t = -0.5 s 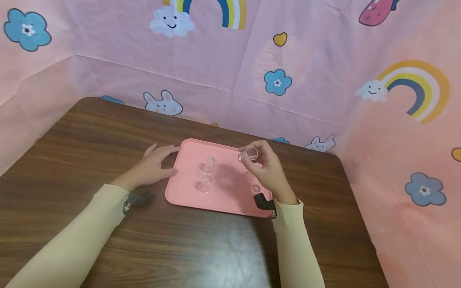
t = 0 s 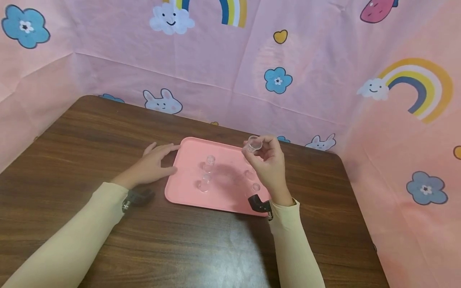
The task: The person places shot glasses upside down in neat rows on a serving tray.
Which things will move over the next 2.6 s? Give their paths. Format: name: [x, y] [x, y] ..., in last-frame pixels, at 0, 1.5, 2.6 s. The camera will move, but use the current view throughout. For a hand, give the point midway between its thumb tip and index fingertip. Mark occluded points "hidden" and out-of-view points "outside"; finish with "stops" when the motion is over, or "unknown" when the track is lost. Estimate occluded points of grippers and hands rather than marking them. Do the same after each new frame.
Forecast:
clear shot glass: [253, 145] [240, 154] [230, 145]
right hand: [241, 147] [232, 153] [223, 143]

